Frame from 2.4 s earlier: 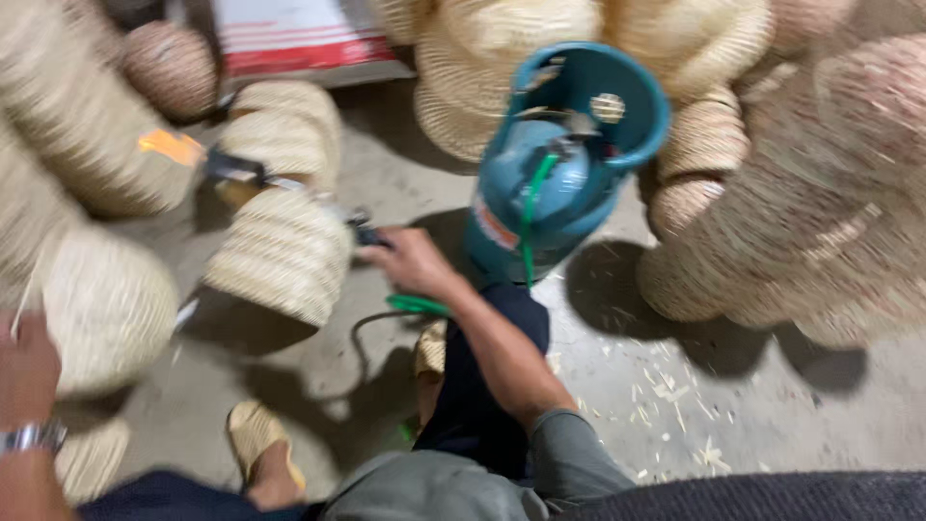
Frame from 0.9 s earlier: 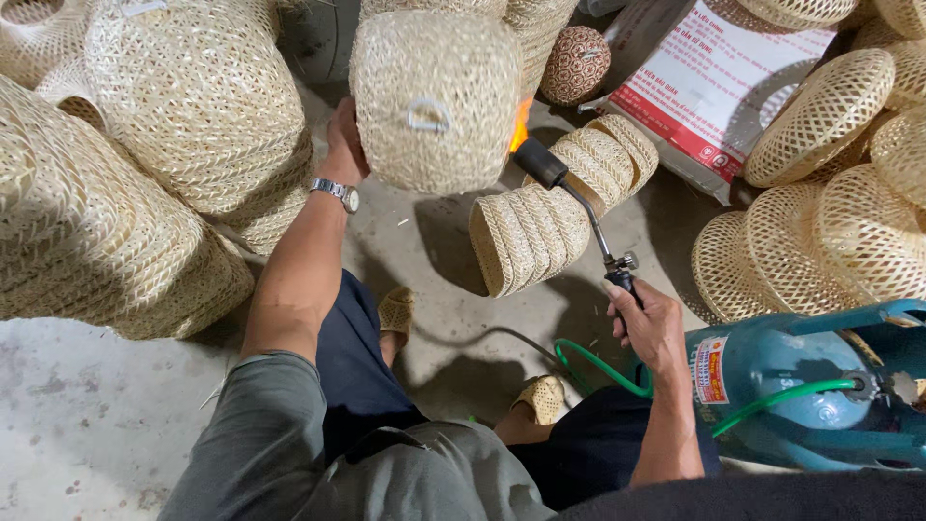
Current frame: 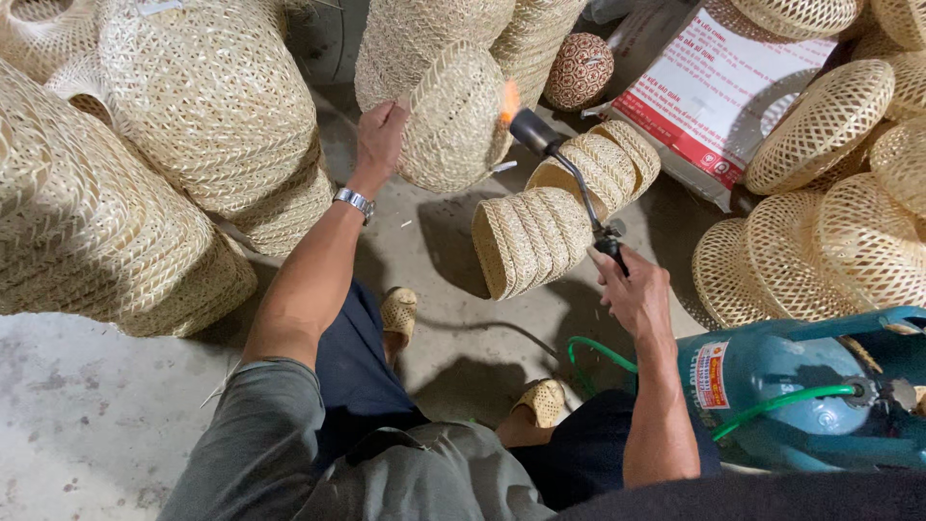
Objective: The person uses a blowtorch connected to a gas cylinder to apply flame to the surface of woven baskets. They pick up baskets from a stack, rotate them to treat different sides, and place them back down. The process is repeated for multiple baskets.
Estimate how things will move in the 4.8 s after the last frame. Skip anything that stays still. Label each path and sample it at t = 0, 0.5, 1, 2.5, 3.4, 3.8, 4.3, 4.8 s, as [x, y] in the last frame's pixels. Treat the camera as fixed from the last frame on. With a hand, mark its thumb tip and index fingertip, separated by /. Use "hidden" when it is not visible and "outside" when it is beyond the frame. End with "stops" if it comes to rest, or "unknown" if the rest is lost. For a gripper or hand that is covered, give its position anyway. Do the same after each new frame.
gas blowtorch: [577, 177] [535, 216] [604, 211] [549, 170] [528, 205] [565, 169] [586, 145] [547, 103]
green gas hose: [596, 349] [581, 352] [590, 356] [587, 345] [584, 363] [587, 347] [601, 334] [561, 310]
woven basket with loop: [453, 119] [440, 113] [457, 118] [446, 114] [418, 92] [420, 112] [430, 87] [467, 115]
left hand: [403, 106]/[396, 127] [388, 112]/[405, 107] [383, 100]/[395, 104] [410, 135]/[415, 143] [375, 116]/[387, 108] [424, 161]/[418, 152] [429, 179]/[434, 174] [459, 203]/[463, 199]
right hand: [596, 256]/[600, 270] [570, 283]/[570, 291] [632, 274]/[631, 299] [582, 246]/[590, 262] [570, 271]/[571, 286] [598, 254]/[604, 270] [617, 219]/[632, 235] [565, 181]/[579, 186]

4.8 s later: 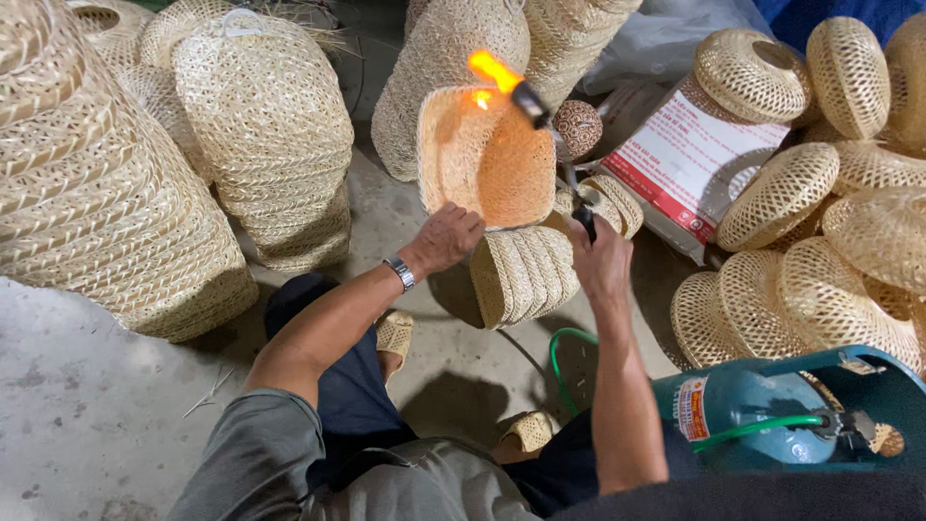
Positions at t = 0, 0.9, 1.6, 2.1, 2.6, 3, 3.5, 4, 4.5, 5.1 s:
gas blowtorch: [560, 152] [620, 190] [525, 243] [550, 234] [520, 251] [531, 251] [560, 242] [520, 244] [589, 242] [515, 226]
green gas hose: [561, 337] [590, 354] [561, 369] [568, 366] [563, 372] [570, 379] [573, 383] [559, 386] [583, 382] [558, 369]
woven basket with loop: [486, 156] [523, 282] [512, 218] [514, 219] [507, 198] [488, 166] [468, 147] [486, 165] [483, 168] [501, 202]
left hand: [471, 233]/[475, 230] [481, 231]/[469, 213] [459, 218]/[454, 215] [455, 217]/[452, 216] [447, 214]/[433, 176] [431, 203]/[405, 164] [426, 197]/[400, 165] [436, 206]/[413, 174] [430, 194]/[412, 173] [440, 203]/[434, 196]
right hand: [572, 220]/[583, 226] [596, 266]/[604, 273] [554, 312]/[566, 305] [559, 296]/[575, 302] [538, 298]/[556, 300] [546, 307]/[563, 308] [567, 308]/[583, 308] [535, 290]/[552, 294] [590, 304]/[604, 304] [537, 280]/[551, 279]

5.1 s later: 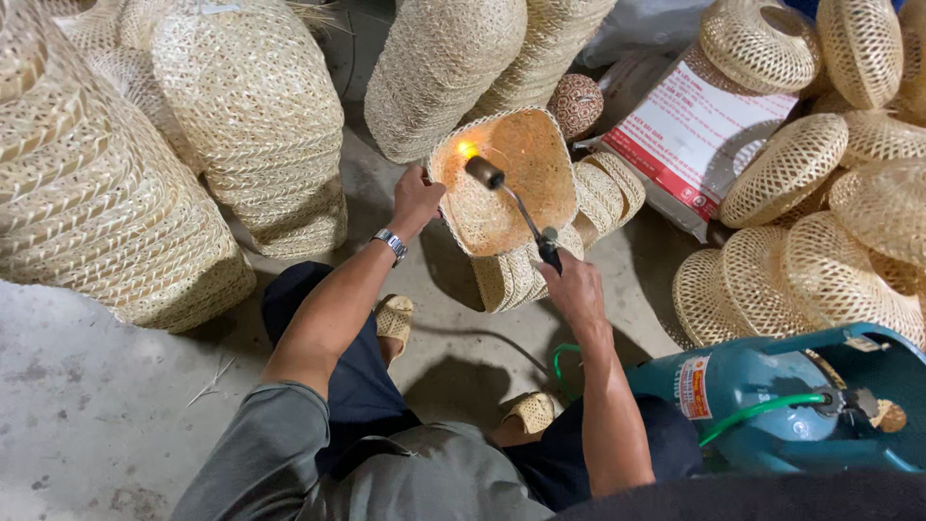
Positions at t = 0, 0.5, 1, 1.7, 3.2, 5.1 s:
gas blowtorch: [518, 205] [542, 191] [599, 229] [592, 249] [669, 213] [628, 240]
green gas hose: [564, 350] [571, 353] [597, 386] [600, 386] [586, 370] [557, 368]
woven basket with loop: [503, 181] [500, 197] [469, 165] [466, 130] [461, 84] hidden
left hand: [440, 184]/[433, 177] [440, 180]/[432, 177] [415, 145]/[420, 121] [403, 154]/[406, 153] [408, 157]/[373, 125] unknown
right hand: [541, 261]/[556, 259] [561, 266]/[576, 260] [619, 304]/[623, 320] [630, 312]/[635, 332] [648, 288]/[645, 309] [625, 312]/[626, 313]

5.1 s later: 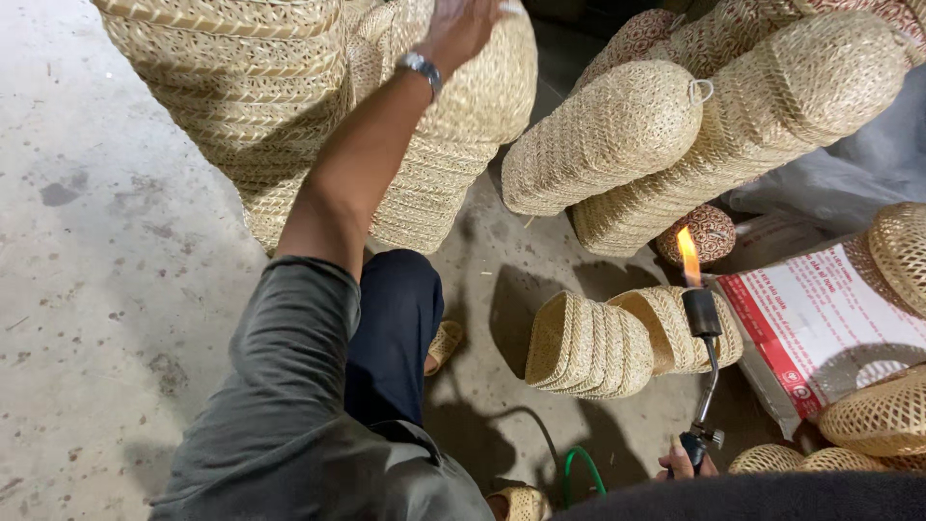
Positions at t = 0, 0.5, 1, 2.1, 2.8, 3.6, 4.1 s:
gas blowtorch: [713, 370] [709, 360] [777, 364] [781, 373] [798, 403] [776, 409] [735, 407]
green gas hose: [582, 456] [580, 456] [625, 469] [690, 498] outside [666, 501] [626, 472]
woven basket with loop: hidden [439, 69] [461, 123] hidden hidden hidden hidden
woven basket with loop: [551, 342] [551, 342] [551, 342] [568, 324] [569, 331] [559, 346] [542, 343]
nested woven baskets: [598, 347] [598, 347] [598, 347] [615, 334] [614, 346] [605, 356] [585, 364]
right hand: [679, 438]/[678, 441] [684, 436]/[682, 442] [728, 419]/[718, 429] [732, 434]/[719, 440] [751, 457]/[737, 458] [705, 436]/[695, 450] [667, 432]/[663, 442]

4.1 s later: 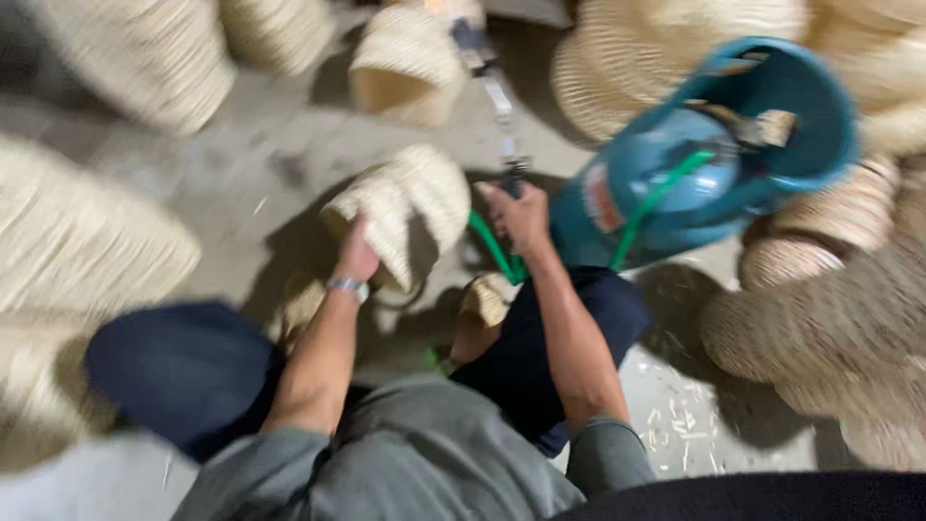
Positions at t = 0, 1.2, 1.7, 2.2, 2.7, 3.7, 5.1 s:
gas blowtorch: [501, 109] [510, 140] [432, 121] [444, 105] [391, 115] [375, 84] [525, 48]
green gas hose: [495, 249] [487, 221] [484, 247] [503, 249] [475, 239] [481, 265] [496, 222]
woven basket with loop: [369, 229] [343, 230] [342, 204] [310, 186] [331, 194] [298, 168] [314, 94]
nested woven baskets: [405, 205] [388, 213] [383, 178] [356, 156] [365, 157] [341, 136] [235, 231]
small square woven basket: hidden [432, 170] [422, 195] [411, 219] hidden hidden [400, 282]
left hand: [362, 211]/[379, 204] [372, 259]/[373, 263] [394, 241]/[392, 245] [378, 218]/[371, 236] [392, 228]/[394, 223] [371, 217]/[373, 205] [312, 149]/[314, 124]
right hand: [486, 189]/[493, 197] [488, 186]/[499, 198] [427, 194]/[451, 199] [435, 183]/[455, 185] [400, 190]/[428, 192] [385, 182]/[410, 191] [507, 139]/[514, 157]

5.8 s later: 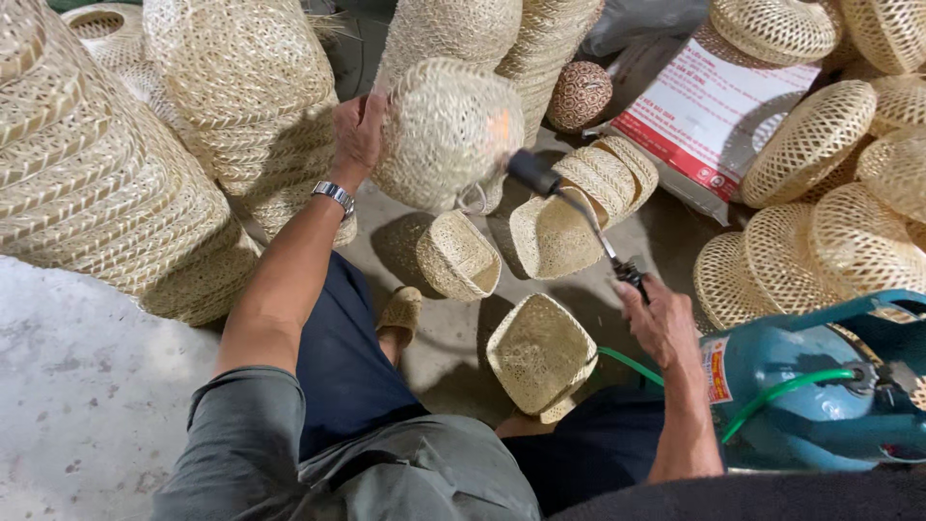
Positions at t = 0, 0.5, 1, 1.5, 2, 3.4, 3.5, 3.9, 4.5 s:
gas blowtorch: [586, 214] [598, 193] [570, 203] [582, 202] [584, 184] [577, 165] [603, 180] [602, 180] [608, 153]
green gas hose: [625, 362] [630, 330] [624, 331] [620, 326] [626, 325] [624, 315] [630, 322] [637, 329] [629, 318]
woven basket with loop: [446, 133] [432, 139] [417, 93] [441, 104] [465, 121] [464, 143] [468, 144] [474, 152] [474, 116]
left hand: [381, 91]/[373, 121] [352, 88]/[351, 118] [338, 91]/[363, 95] [360, 94]/[366, 91] [404, 91]/[400, 126] [428, 115]/[423, 149] [424, 114]/[418, 147] [451, 142]/[428, 158] [470, 195]/[465, 196]
right hand: [622, 283]/[633, 297] [630, 251]/[645, 273] [605, 260]/[618, 277] [608, 264]/[617, 280] [614, 243]/[623, 259] [611, 223]/[616, 242] [628, 228]/[635, 255] [634, 236]/[646, 267] [623, 208]/[640, 222]

